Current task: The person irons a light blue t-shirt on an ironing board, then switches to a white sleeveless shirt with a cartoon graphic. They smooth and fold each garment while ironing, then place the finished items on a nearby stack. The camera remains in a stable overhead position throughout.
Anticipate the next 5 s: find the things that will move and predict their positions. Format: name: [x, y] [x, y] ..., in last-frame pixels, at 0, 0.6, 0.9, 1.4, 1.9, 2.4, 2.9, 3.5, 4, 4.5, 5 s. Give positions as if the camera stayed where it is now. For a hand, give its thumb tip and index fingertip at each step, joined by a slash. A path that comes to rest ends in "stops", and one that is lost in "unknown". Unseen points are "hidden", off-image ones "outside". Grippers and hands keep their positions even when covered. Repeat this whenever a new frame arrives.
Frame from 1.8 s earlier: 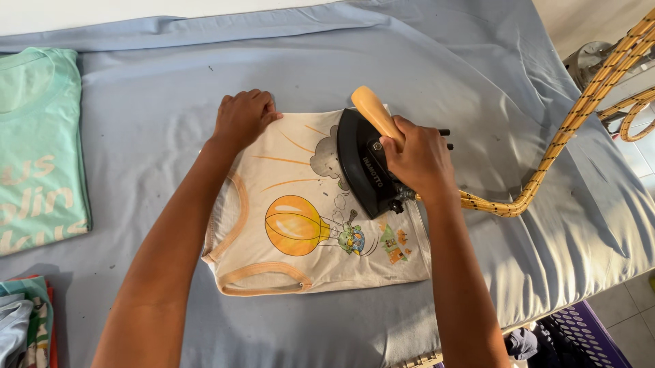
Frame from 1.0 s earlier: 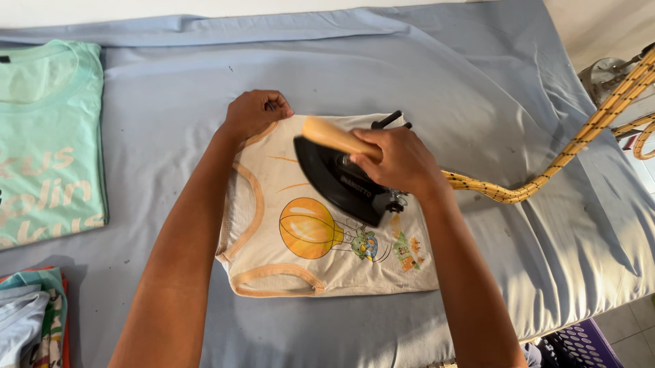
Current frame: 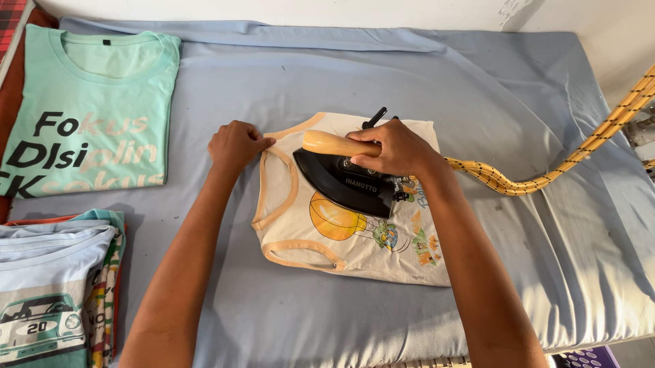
black iron with wooden handle: [350, 174] [318, 159] [316, 159] [389, 188] [364, 207] [348, 229] [338, 232] [335, 230] [378, 207] [419, 187] [420, 191]
left hand: [273, 143]/[255, 149] [259, 131]/[252, 137] [255, 132]/[249, 135] [282, 163]/[281, 150] [273, 256]/[282, 240] [264, 271]/[263, 257] [261, 230]/[248, 237] [253, 229]/[242, 237] [252, 228]/[245, 223] [390, 275]/[397, 258] [441, 285]/[438, 288]
right hand: [355, 162]/[349, 136] [316, 143]/[314, 124] [311, 143]/[313, 122] [395, 177]/[396, 148] [368, 200]/[368, 172] [351, 229]/[342, 197] [341, 232]/[330, 202] [335, 230]/[320, 208] [380, 200]/[373, 169] [428, 169]/[434, 154] [426, 172]/[435, 161]

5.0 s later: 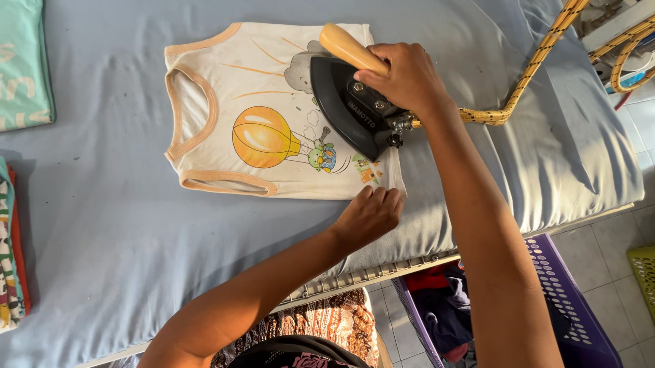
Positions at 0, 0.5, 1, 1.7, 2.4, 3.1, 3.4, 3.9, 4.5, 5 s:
black iron with wooden handle: [353, 100] [340, 147] [348, 164] [314, 124] [288, 100] [276, 63] [255, 60] [246, 62] [354, 66] [349, 105]
left hand: [384, 200]/[381, 203] [252, 140]/[253, 129] [247, 126]/[228, 83] [248, 128]/[227, 87] [216, 63]/[220, 48] [189, 55]/[187, 35] [177, 54]/[172, 27] [171, 59]/[181, 28] [174, 56]/[193, 47] [206, 74]/[213, 58]
right hand: [357, 77]/[367, 64] [353, 141]/[348, 112] [365, 169]/[352, 143] [318, 107]/[329, 64] [294, 87]/[285, 51] [278, 51]/[274, 9] [249, 40]/[243, 2] [238, 42]/[232, 2] [363, 38]/[384, 12] [349, 92]/[363, 51]

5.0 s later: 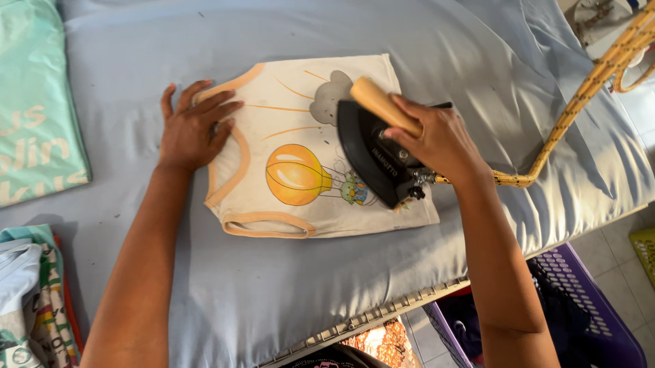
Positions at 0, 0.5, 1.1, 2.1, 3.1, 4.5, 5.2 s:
black iron with wooden handle: [383, 146] [381, 196] [357, 154] [280, 120] [301, 195] [383, 175] [415, 172]
left hand: [232, 122]/[238, 105] [225, 121]/[233, 108] [207, 129]/[214, 107] [204, 132]/[197, 113] [204, 136]/[206, 128] [284, 156]/[261, 116] [283, 154]/[260, 112]
right hand: [383, 134]/[393, 93] [391, 192]/[385, 153] [361, 145]/[358, 107] [266, 94]/[271, 63] [299, 197]/[275, 162] [388, 164]/[392, 130] [422, 160]/[433, 127]

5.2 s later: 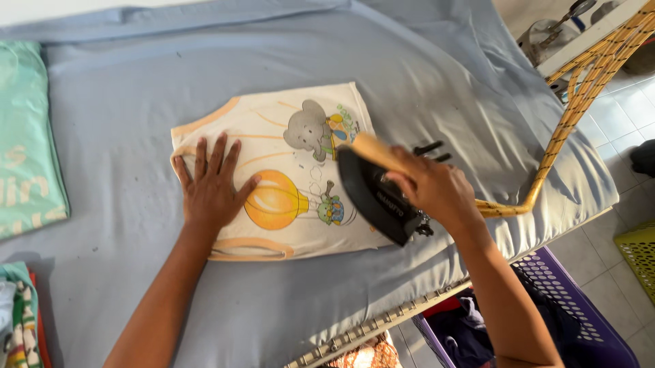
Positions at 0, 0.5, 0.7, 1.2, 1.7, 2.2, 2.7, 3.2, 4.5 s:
black iron with wooden handle: [383, 189] [375, 132] [370, 125] [345, 126] [307, 139] [294, 136] [267, 136] [239, 153] [333, 175]
white sleeveless cartoon shirt: [283, 176] [283, 176] [283, 176] [283, 176] [283, 176] [293, 187] [290, 187] [289, 192] [285, 186]
left hand: [259, 180]/[235, 141] [261, 178]/[237, 141] [259, 178]/[235, 141] [256, 178]/[233, 141] [244, 173]/[225, 144] [189, 129]/[177, 131] [176, 126]/[163, 119] [173, 126]/[161, 121] [195, 151]/[201, 129]
right hand: [388, 177]/[396, 147] [379, 106]/[395, 99] [372, 103]/[385, 88] [343, 106]/[353, 83] [302, 121]/[309, 91] [286, 114]/[294, 95] [259, 112]/[267, 89] [228, 135]/[224, 109] [331, 158]/[343, 131]

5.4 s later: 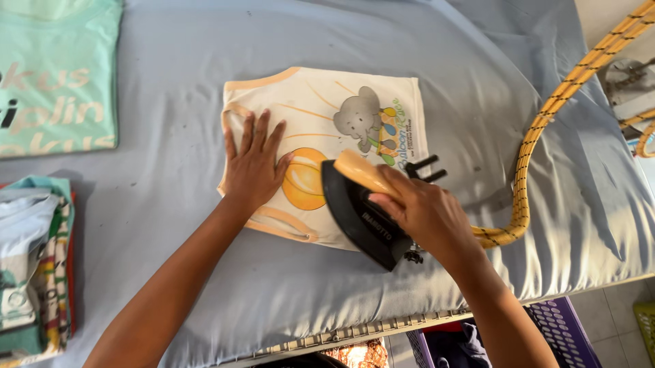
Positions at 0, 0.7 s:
black iron with wooden handle: [370, 209] [487, 165]
left hand: [292, 154]/[281, 122] [243, 111]/[239, 91]
right hand: [370, 196]/[378, 165] [484, 129]/[512, 107]

